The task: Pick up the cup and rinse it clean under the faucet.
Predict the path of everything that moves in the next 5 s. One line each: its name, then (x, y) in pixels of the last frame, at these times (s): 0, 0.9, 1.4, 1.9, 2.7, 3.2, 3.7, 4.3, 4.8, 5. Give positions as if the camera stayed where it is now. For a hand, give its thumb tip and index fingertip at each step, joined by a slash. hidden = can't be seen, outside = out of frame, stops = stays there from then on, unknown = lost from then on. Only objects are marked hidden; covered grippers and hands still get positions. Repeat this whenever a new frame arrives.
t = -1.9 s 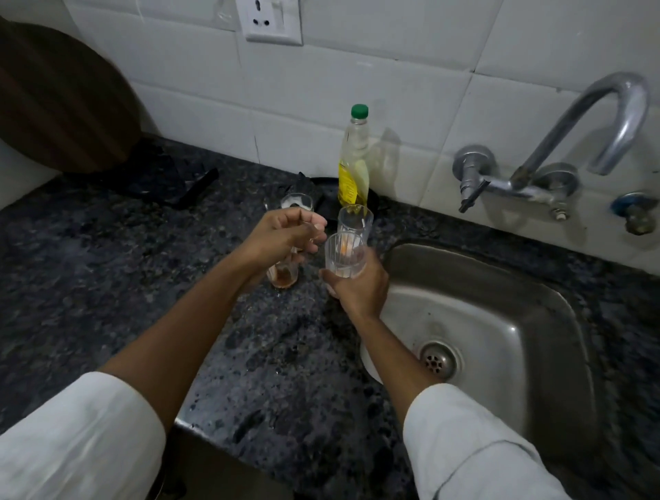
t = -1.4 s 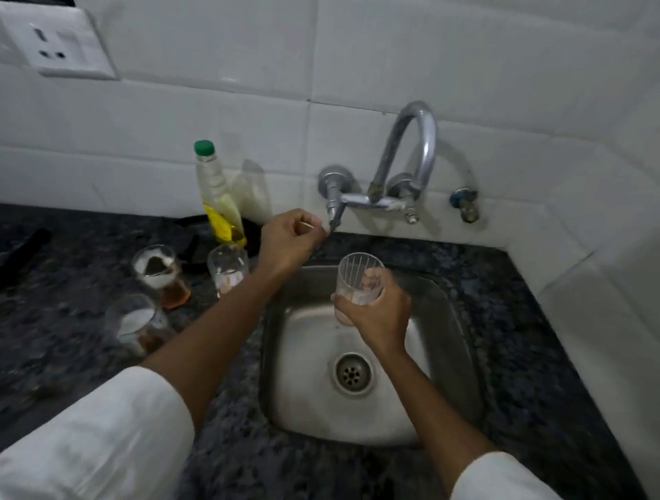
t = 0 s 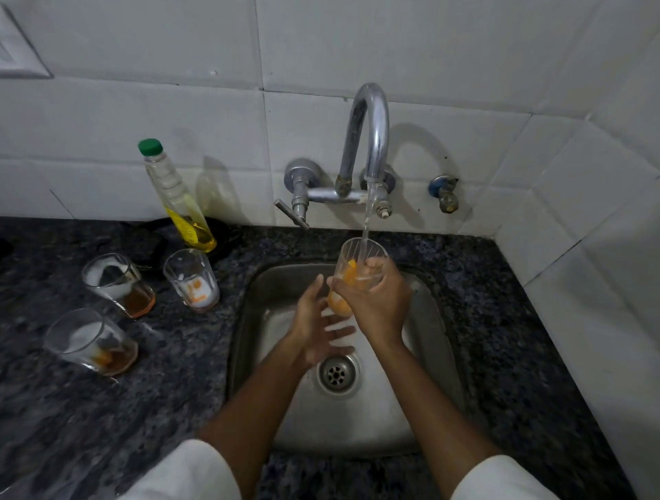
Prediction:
ribbed clear glass cup: (357, 275) (352, 279) (343, 282) (351, 266) (352, 272) (349, 276) (345, 285) (340, 277) (344, 270) (350, 287)
left hand: (327, 275)/(352, 296) (336, 260)/(348, 275) (329, 263)/(347, 272) (333, 259)/(360, 265) (372, 288)/(348, 254) (333, 272)/(352, 271) (333, 255)/(357, 272) (325, 262)/(340, 272) (332, 268)/(351, 271) (345, 264)/(360, 279)
right hand: (332, 277)/(364, 264) (336, 302)/(329, 297) (326, 303)/(321, 297) (331, 270)/(332, 284) (358, 287)/(335, 283) (342, 279)/(341, 274) (350, 309)/(342, 302) (330, 297)/(327, 295) (328, 281)/(331, 284) (349, 308)/(347, 301)

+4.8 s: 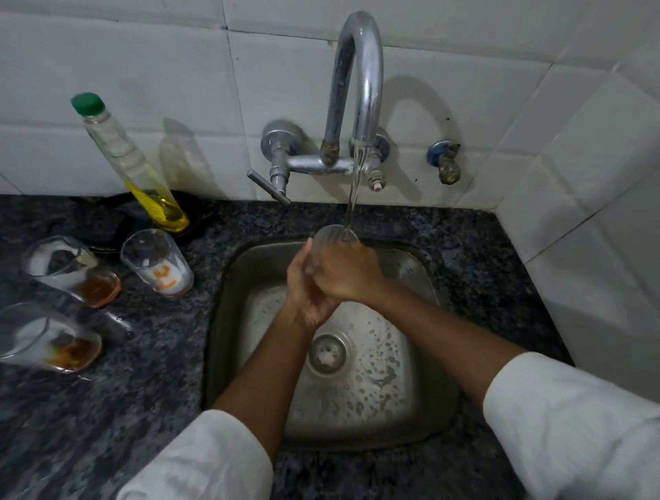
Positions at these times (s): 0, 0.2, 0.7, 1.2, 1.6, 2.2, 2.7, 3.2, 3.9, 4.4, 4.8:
ribbed clear glass cup: (331, 250) (338, 269) (345, 259) (334, 267) (334, 263) (338, 249) (340, 249) (349, 261) (255, 276) (257, 280) (284, 310)
left hand: (318, 248)/(340, 251) (332, 243)/(349, 260) (379, 268)/(351, 235) (354, 284)/(352, 261) (353, 284)/(361, 249) (365, 267)/(340, 241) (357, 278)/(337, 240) (341, 287)/(333, 239) (274, 284)/(253, 248) (269, 289)/(247, 251) (287, 315)/(273, 273)
right hand: (312, 263)/(317, 266) (338, 293)/(335, 285) (356, 262)/(330, 263) (334, 238)/(339, 248) (344, 228)/(335, 239) (352, 232)/(347, 247) (349, 237)/(345, 248) (368, 231)/(360, 253) (244, 185)/(281, 175) (284, 274)/(280, 246) (251, 340)/(268, 292)

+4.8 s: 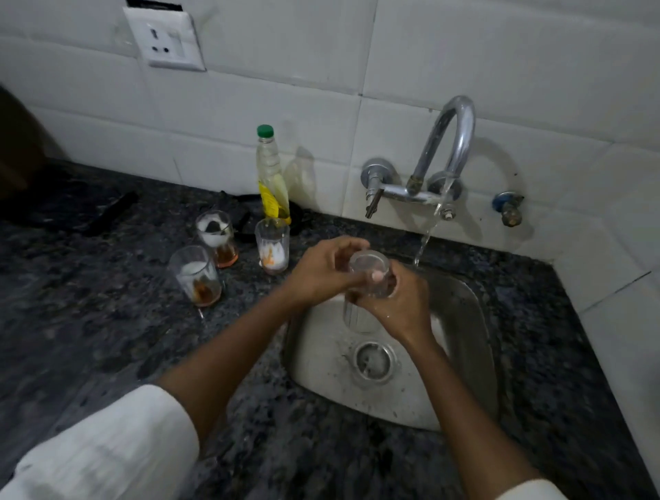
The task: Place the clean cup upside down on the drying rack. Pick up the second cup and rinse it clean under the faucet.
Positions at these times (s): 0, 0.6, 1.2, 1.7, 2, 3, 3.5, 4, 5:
ribbed clear glass cup: (366, 288) (164, 226) (24, 175) (32, 183) (31, 185) (31, 185) (31, 185) hidden hidden
smooth clear glass cup: (196, 276) (196, 276) (196, 276) (196, 276) (196, 276) (196, 276) (227, 273) (418, 280) (416, 263)
left hand: (381, 277)/(369, 253) (62, 211)/(68, 202) outside outside outside (130, 224)/(136, 217) (181, 235)/(185, 229) (388, 202)/(372, 213) (369, 205)/(378, 224)
right hand: (347, 295)/(364, 266) (105, 230)/(151, 204) outside/(7, 158) outside/(20, 168) (7, 172)/(29, 164) (172, 285)/(210, 249) (193, 275)/(224, 255) (390, 274)/(424, 256) (393, 255)/(425, 246)

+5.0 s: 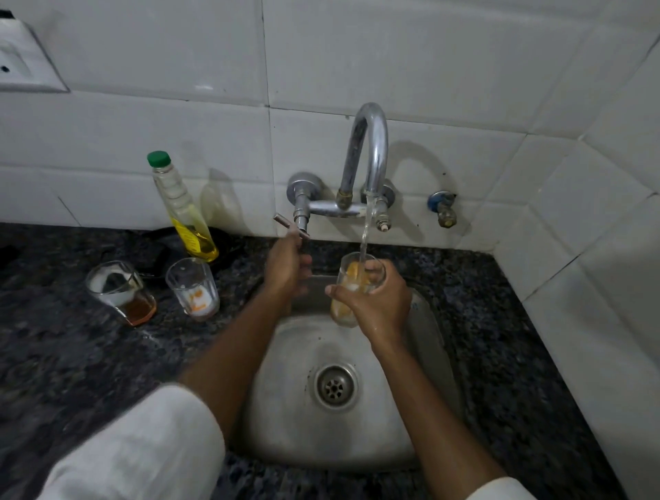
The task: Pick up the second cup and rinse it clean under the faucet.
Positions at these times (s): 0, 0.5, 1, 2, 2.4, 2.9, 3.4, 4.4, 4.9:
left hand: (295, 231)/(310, 248) (334, 269)/(354, 285) (332, 269)/(356, 277) (348, 275)/(344, 269) (367, 297)/(346, 259) (346, 272)/(355, 283) (334, 265)/(356, 275) (335, 265)/(355, 282) (372, 300)/(349, 261)
right hand: (327, 287)/(362, 269) (339, 313)/(342, 299) (336, 291)/(334, 297) (352, 292)/(346, 279) (361, 295)/(348, 297) (349, 309)/(330, 295) (336, 286)/(334, 286) (335, 312)/(332, 310) (359, 293)/(342, 287)

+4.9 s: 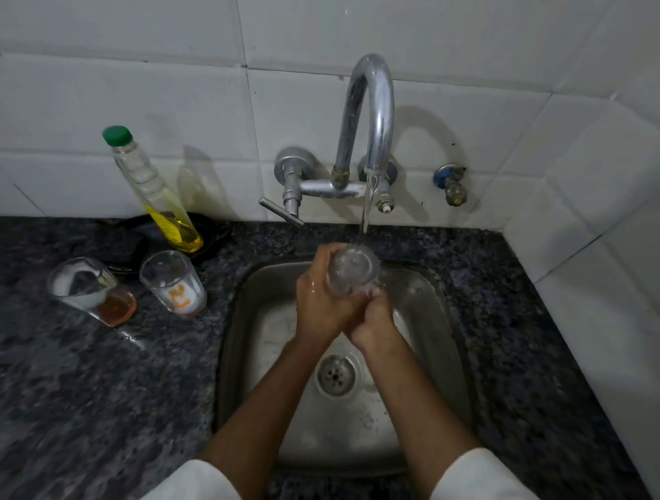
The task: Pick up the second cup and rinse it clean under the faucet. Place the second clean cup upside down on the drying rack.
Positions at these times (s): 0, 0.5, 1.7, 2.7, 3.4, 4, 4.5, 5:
smooth clear glass cup: (353, 272) (360, 279) (346, 294) (355, 274) (260, 285) (264, 305) (46, 353) outside
left hand: (374, 293)/(347, 250) (371, 302)/(374, 292) (366, 312)/(372, 290) (374, 296)/(352, 253) (285, 291)/(255, 261) (281, 313)/(262, 269) outside outside
right hand: (360, 283)/(341, 276) (355, 254)/(363, 271) (357, 260)/(357, 278) (373, 290)/(371, 289) (258, 201)/(292, 185) (254, 341)/(261, 285) outside/(36, 321) outside

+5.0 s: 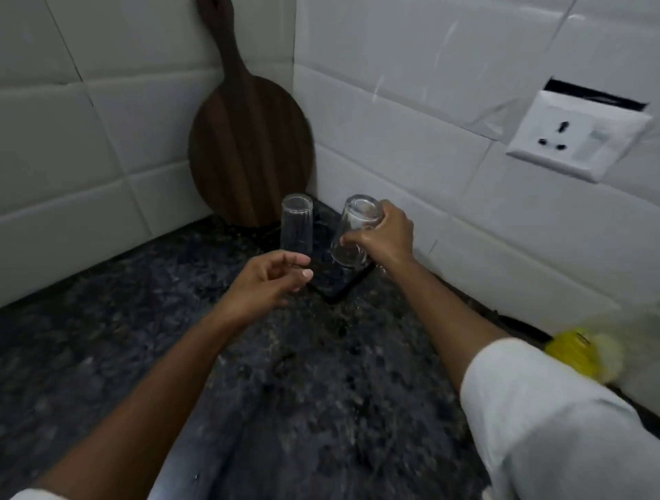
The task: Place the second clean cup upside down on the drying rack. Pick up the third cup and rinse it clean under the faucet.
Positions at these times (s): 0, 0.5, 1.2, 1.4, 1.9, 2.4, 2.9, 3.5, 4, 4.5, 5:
smooth clear glass cup: (356, 231) (327, 214) (331, 227) (331, 227) (331, 227) hidden hidden hidden hidden hidden hidden
clear glass cup with orange marks: (628, 473) (628, 473) (628, 473) (628, 473) (620, 476) outside outside outside outside outside outside
left hand: (310, 271)/(313, 263) (299, 254)/(302, 247) (413, 301)/(413, 291) (549, 382)/(542, 364) outside/(652, 442) outside outside outside outside outside outside
right hand: (339, 237)/(362, 216) (313, 224)/(330, 207) (427, 301)/(434, 293) (567, 414)/(579, 403) outside/(651, 474) outside outside outside outside outside outside

